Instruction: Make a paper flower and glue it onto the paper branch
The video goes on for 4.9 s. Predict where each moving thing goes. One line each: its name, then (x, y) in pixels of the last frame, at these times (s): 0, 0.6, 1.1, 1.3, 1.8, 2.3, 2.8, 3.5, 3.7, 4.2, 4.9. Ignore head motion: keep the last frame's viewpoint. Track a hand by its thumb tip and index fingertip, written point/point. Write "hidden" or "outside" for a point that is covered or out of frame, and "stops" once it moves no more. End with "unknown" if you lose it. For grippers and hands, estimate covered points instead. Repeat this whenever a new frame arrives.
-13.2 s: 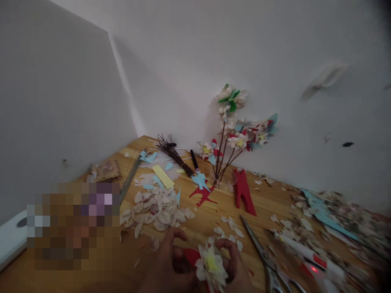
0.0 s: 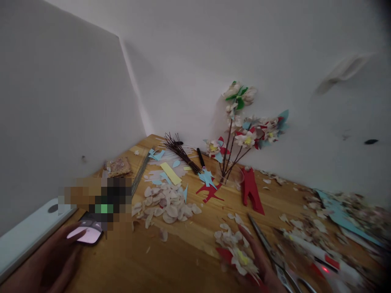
white paper flower with red leaves: (242, 260) (245, 264) (244, 267) (244, 265) (230, 252) (224, 266) (217, 269) (193, 220) (186, 189) (195, 168) (191, 153)
right hand: (238, 262)/(237, 229) (244, 264)/(240, 229) (243, 276)/(243, 230) (241, 273)/(242, 229) (221, 260)/(234, 220) (228, 268)/(231, 227) (221, 270)/(224, 228) (227, 263)/(221, 247) (243, 242)/(256, 265) (237, 179)/(239, 182) (236, 153)/(238, 152)

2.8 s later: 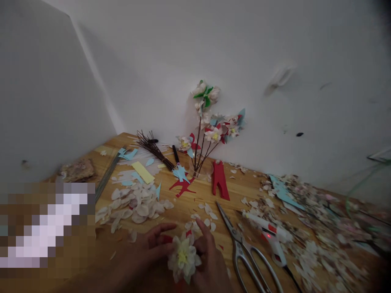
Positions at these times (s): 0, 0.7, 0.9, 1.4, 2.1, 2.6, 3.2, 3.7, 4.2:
white paper flower with red leaves: (183, 257) (160, 216) (152, 187) (159, 165) (154, 150) (156, 151) (163, 155) (191, 179) (201, 187)
brown branch with white flowers and blue and red leaves: (211, 140) (211, 140) (211, 140) (211, 140) (210, 139) (213, 139) (236, 122) (224, 170) (212, 173)
left hand: (174, 243)/(177, 226) (159, 210)/(162, 203) (149, 183)/(154, 178) (157, 159)/(162, 154) (154, 149)/(159, 140) (159, 143)/(162, 138) (163, 152)/(164, 143) (194, 166)/(180, 158) (203, 176)/(188, 160)
right hand: (188, 257)/(192, 218) (193, 249)/(187, 236) (206, 228)/(215, 245) (202, 172)/(204, 175) (206, 148)/(208, 147) (206, 148)/(208, 147) (207, 146)/(206, 154) (213, 206)/(204, 204) (206, 208)/(198, 208)

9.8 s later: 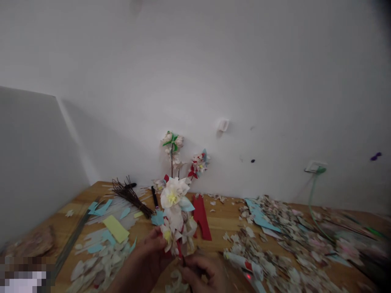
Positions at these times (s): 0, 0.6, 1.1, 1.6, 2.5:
white paper flower with red leaves: (170, 237) (171, 239) (171, 236) (180, 238) (168, 233)
brown branch with white flowers and blue and red leaves: (178, 216) (176, 217) (181, 219) (186, 218) (180, 217)
left hand: (168, 238)/(176, 224) (172, 242)/(177, 231) (167, 241)/(172, 230) (161, 233)/(157, 210) (166, 233)/(164, 217)
right hand: (181, 267)/(176, 268) (182, 268)/(177, 272) (181, 264)/(177, 274) (183, 259)/(178, 264) (180, 257)/(178, 264)

